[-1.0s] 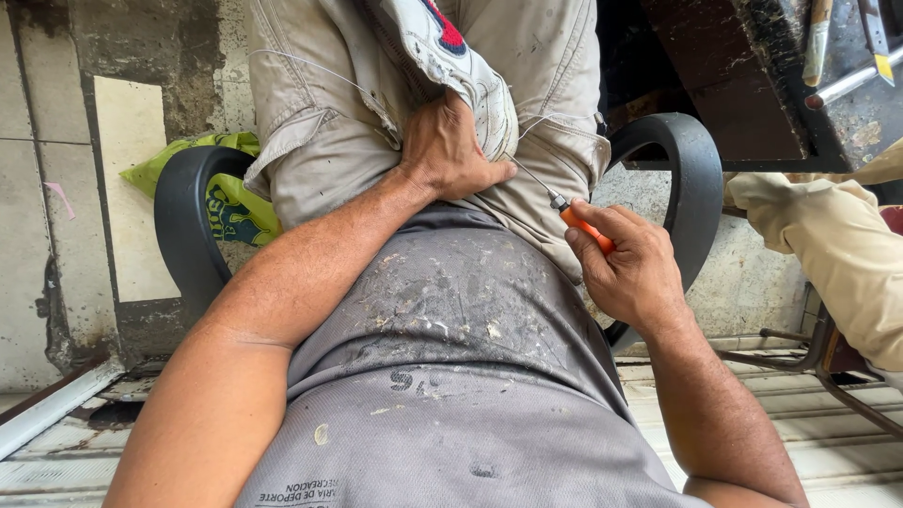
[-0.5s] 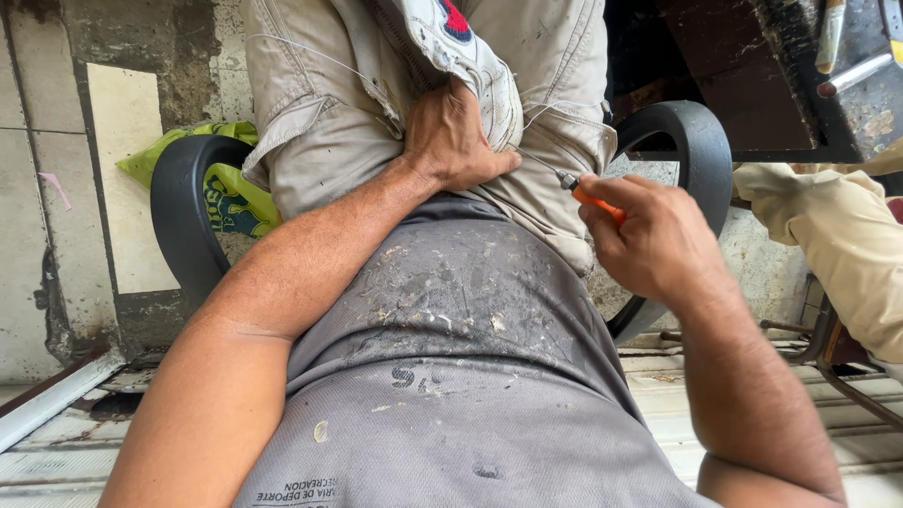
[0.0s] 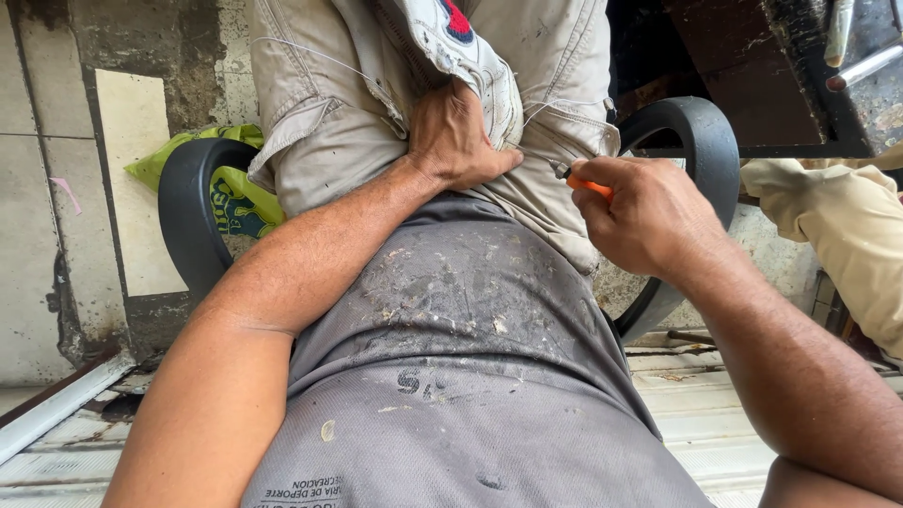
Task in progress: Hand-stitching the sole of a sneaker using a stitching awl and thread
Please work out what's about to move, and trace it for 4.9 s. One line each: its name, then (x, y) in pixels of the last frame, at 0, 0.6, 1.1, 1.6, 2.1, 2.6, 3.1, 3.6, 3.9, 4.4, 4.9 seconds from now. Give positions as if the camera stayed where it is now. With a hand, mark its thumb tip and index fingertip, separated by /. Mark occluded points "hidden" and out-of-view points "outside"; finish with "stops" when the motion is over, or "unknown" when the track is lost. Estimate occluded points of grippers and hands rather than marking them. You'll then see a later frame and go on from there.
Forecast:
white sneaker with red and navy swoosh: (454, 49) (454, 48) (449, 104) (445, 99) (445, 93) (443, 83) (446, 96) (434, 117) (437, 114) (437, 121) (439, 122)
orange-handled stitching awl: (581, 181) (580, 184) (619, 244) (594, 236) (590, 233) (565, 215) (574, 243) (617, 250) (617, 249) (590, 245) (589, 243)
left hand: (521, 155)/(470, 100) (523, 154)/(465, 102) (524, 193)/(477, 177) (523, 189)/(489, 186) (525, 195)/(501, 184) (529, 195)/(509, 192) (531, 213)/(525, 203) (526, 201)/(521, 198) (514, 204)/(524, 187) (501, 208)/(510, 189) (503, 202)/(517, 178)
right hand: (582, 194)/(572, 182) (578, 198)/(570, 185) (620, 255)/(612, 236) (600, 261)/(591, 232) (584, 246)/(579, 234) (563, 228)/(561, 225) (575, 256)/(566, 229) (543, 204)/(571, 218) (541, 210)/(576, 227) (573, 256)/(556, 223) (587, 259)/(567, 230)

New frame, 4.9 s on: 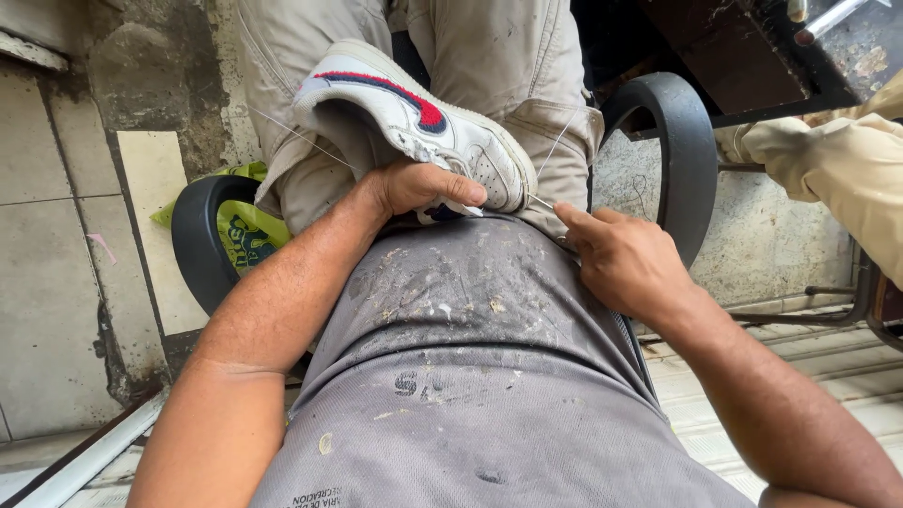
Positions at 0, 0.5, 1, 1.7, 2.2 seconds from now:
white sneaker with red and navy swoosh: (418, 127) (419, 126) (416, 118) (393, 4) outside
orange-handled stitching awl: (578, 222) (589, 224) (622, 219) (690, 9) (649, 3)
left hand: (488, 193)/(500, 170) (502, 190)/(511, 173) (489, 188)/(484, 175) outside/(513, 6) (387, 14)/outside
right hand: (578, 237)/(556, 212) (567, 210)/(532, 198) (550, 199)/(547, 200) (551, 19)/(579, 26) (449, 42)/(446, 32)

